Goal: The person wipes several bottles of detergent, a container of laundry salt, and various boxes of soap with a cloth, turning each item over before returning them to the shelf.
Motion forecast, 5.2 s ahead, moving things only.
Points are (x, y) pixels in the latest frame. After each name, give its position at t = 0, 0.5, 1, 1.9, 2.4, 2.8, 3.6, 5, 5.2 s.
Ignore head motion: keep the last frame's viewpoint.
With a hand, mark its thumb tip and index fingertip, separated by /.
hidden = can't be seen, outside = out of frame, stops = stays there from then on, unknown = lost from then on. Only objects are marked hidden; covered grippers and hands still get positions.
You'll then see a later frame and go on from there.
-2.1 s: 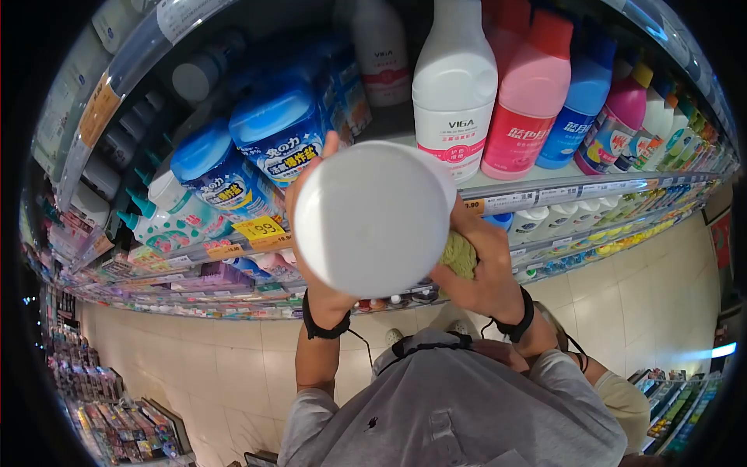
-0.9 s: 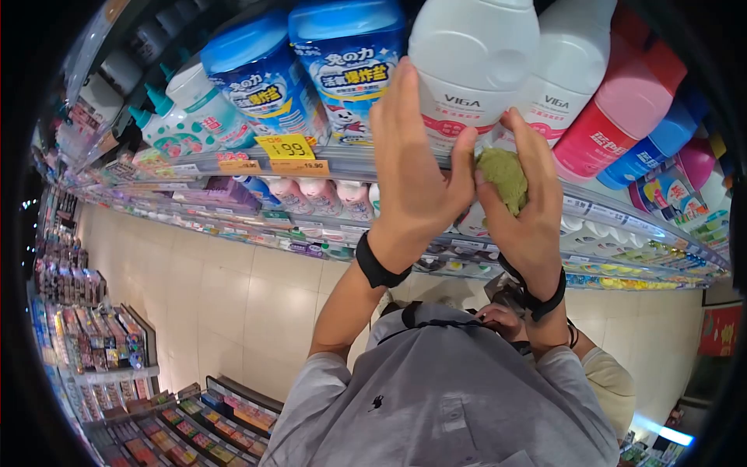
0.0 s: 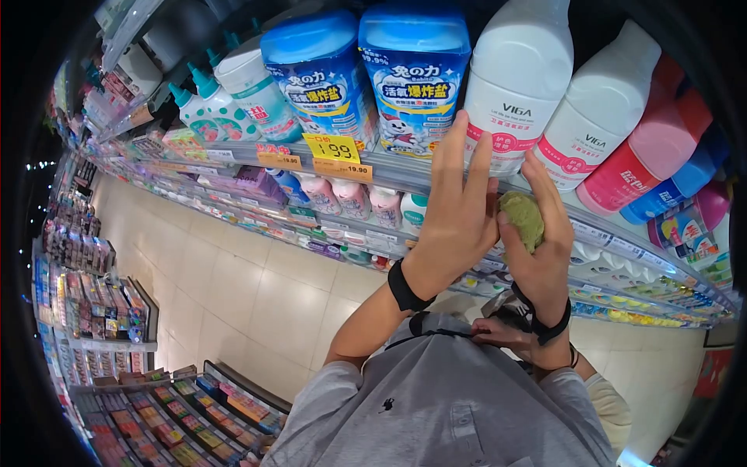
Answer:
green cloth: (522, 218) (517, 243) (376, 215) (355, 191) (355, 286) (361, 283) (336, 304) (370, 292) (375, 292)
blue laundry salt container: (321, 82) (321, 82) (321, 82) (306, 86) (238, 212) (309, 265) (291, 282) (321, 271) (317, 265)
left hand: (487, 186)/(489, 137) (397, 196)/(387, 171) (316, 135)/(289, 108) (314, 138)/(253, 104) (327, 267)/(270, 209) (365, 310)/(322, 256) (316, 324)/(284, 276) (337, 320)/(296, 263) (320, 318)/(285, 260)
right hand: (507, 218)/(527, 166) (505, 244)/(514, 205) (362, 232)/(348, 176) (343, 198)/(334, 166) (343, 292)/(319, 253) (343, 298)/(330, 213) (322, 331)/(321, 231) (339, 317)/(350, 229) (348, 322)/(360, 246)

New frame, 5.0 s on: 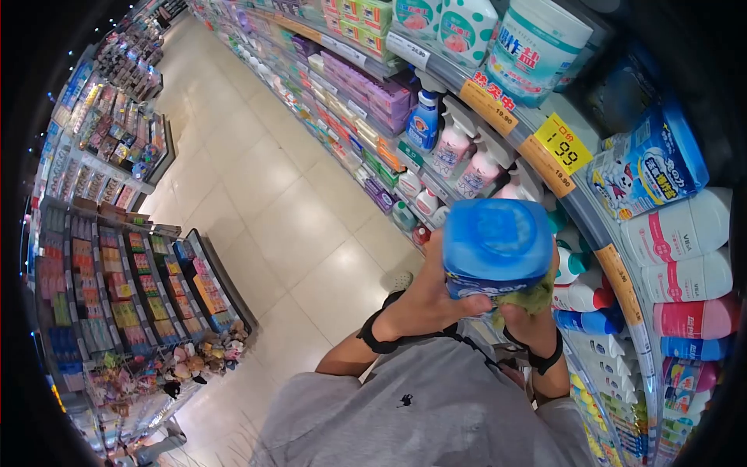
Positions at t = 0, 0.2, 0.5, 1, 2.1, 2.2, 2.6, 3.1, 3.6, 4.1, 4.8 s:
green cloth: (531, 297) (515, 294) (527, 304) (528, 291) (521, 292) (522, 289) (518, 288) (517, 283) (509, 281) (499, 274) (511, 270)
blue laundry salt container: (497, 249) (491, 238) (508, 250) (505, 242) (506, 239) (503, 236) (491, 238) (487, 237) (483, 235) (474, 220) (483, 220)
left hand: (489, 308)/(466, 220) (487, 300)/(456, 210) (500, 315)/(468, 215) (503, 304)/(462, 211) (497, 303)/(468, 205) (499, 302)/(464, 203) (489, 298)/(460, 211) (484, 298)/(447, 208) (473, 290)/(439, 202) (469, 280)/(436, 194) (477, 279)/(443, 191)
right hand: (490, 305)/(533, 225) (474, 308)/(516, 241) (486, 313)/(530, 254) (485, 306)/(530, 242) (483, 311)/(515, 245) (486, 307)/(517, 240) (492, 304)/(517, 233) (483, 300)/(512, 226) (476, 294)/(504, 227) (469, 296)/(490, 227) (480, 284)/(512, 215)

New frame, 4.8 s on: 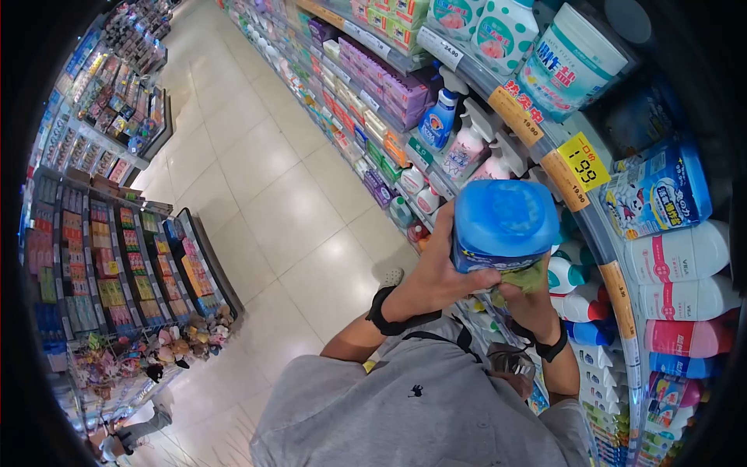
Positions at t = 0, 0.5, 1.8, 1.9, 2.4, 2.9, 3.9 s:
green cloth: (524, 278) (517, 288) (517, 293) (511, 295) (503, 293) (500, 285) (527, 296)
blue laundry salt container: (504, 226) (500, 239) (505, 248) (506, 244) (499, 242) (491, 230) (531, 246)
left hand: (501, 285)/(469, 194) (497, 294)/(466, 204) (500, 301)/(471, 207) (498, 300)/(471, 205) (492, 300)/(470, 206) (485, 288)/(458, 198) (515, 305)/(498, 207)
right hand: (494, 289)/(528, 224) (485, 298)/(519, 236) (484, 307)/(524, 237) (481, 306)/(520, 237) (476, 306)/(511, 236) (471, 301)/(506, 231) (494, 302)/(531, 232)

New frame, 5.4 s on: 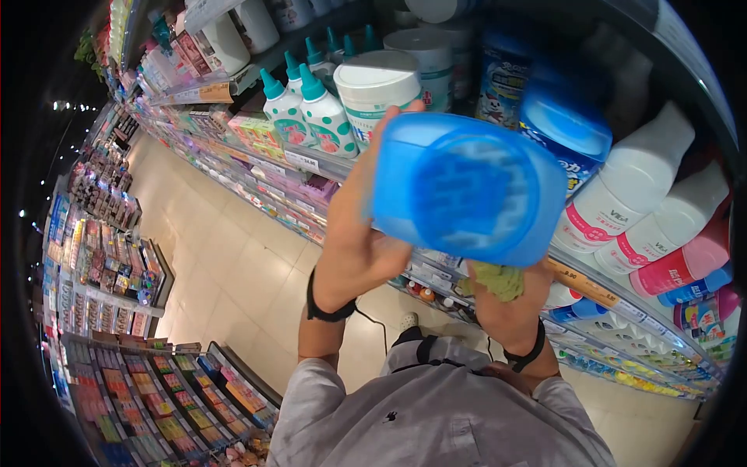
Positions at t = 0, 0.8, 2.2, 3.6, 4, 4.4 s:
green cloth: (496, 279) (473, 214) (341, 201) (373, 239) (392, 254) (380, 261)
blue laundry salt container: (467, 187) (471, 120) (450, 119) stops
white polka-dot bottle with teal nozzle: (328, 119) (328, 119) (328, 119) (359, 246) (383, 258) (371, 259)
left hand: (428, 215)/(397, 111) (442, 161)/(405, 96) (305, 124)/(287, 90) (339, 272)/(317, 223) (369, 274)/(357, 235) (358, 284)/(340, 238)
right hand: (469, 260)/(487, 215) (453, 213)/(494, 161) (324, 211)/(325, 185) (356, 283)/(357, 206) (367, 281)/(375, 219) (359, 294)/(362, 229)

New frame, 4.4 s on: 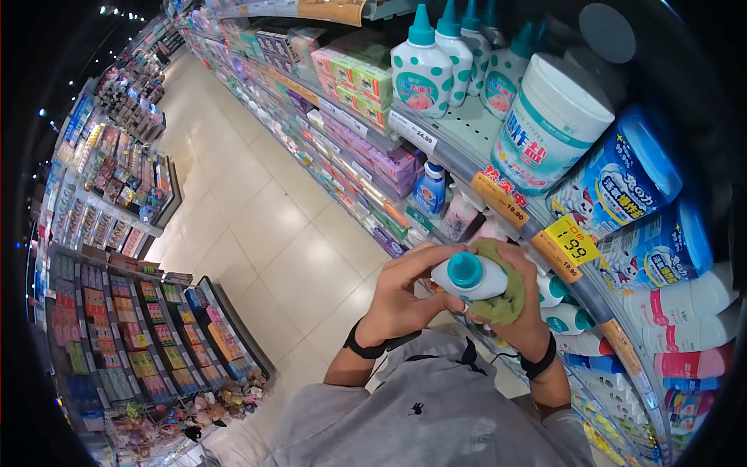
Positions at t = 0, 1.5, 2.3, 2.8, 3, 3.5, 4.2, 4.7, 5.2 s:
green cloth: (502, 292) (530, 325) (450, 258) (458, 246) (442, 241) (415, 193) (437, 214) (438, 188) (457, 238)
white polka-dot bottle with teal nozzle: (469, 276) (493, 294) (416, 225) (421, 212) (412, 206) (386, 182) (399, 191) (379, 182) (401, 161)
left hand: (462, 307)/(461, 250) (485, 324)/(473, 263) (340, 292)/(332, 299) (352, 274)/(346, 274) (357, 244)/(364, 233) (378, 215)/(391, 178) (379, 203)/(397, 172) (387, 198)/(393, 162) (392, 173)/(401, 125)
right hand: (458, 318)/(497, 252) (499, 338)/(521, 282) (398, 256)/(448, 214) (406, 245)/(454, 200) (394, 240)/(447, 199) (364, 206)/(416, 157) (383, 226)/(432, 179) (448, 215)/(439, 174) (444, 229)/(477, 200)

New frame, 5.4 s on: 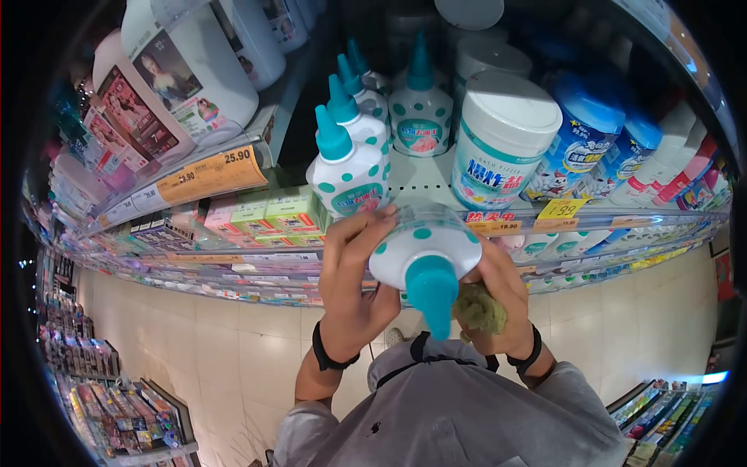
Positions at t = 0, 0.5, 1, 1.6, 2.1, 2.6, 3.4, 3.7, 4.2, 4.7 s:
green cloth: (479, 309) (458, 266) (458, 254) (458, 257) (419, 275) (360, 289) (417, 354) (408, 354) (381, 379) (382, 373)
white polka-dot bottle with teal nozzle: (425, 251) (436, 196) (431, 170) (426, 163) stops
white polka-dot bottle with teal nozzle: (348, 175) (348, 175) (348, 175) (348, 175) (348, 175) (345, 223) (382, 345) (382, 349) (365, 367) (360, 363)
left hand: (395, 260)/(392, 219) (407, 218)/(393, 175) (423, 225)/(393, 167) (428, 228)/(399, 178) (344, 199)/(313, 168) (308, 229)/(276, 186) (375, 368)/(357, 329) (381, 365)/(372, 331) (366, 373)/(359, 345) (359, 367)/(345, 341)
right hand: (460, 305)/(468, 248) (445, 271)/(474, 200) (441, 257)/(467, 192) (443, 260)/(453, 206) (416, 277)/(405, 238) (356, 295)/(359, 255) (394, 376)/(397, 324) (388, 376)/(391, 324) (364, 386)/(364, 352) (359, 386)/(364, 344)

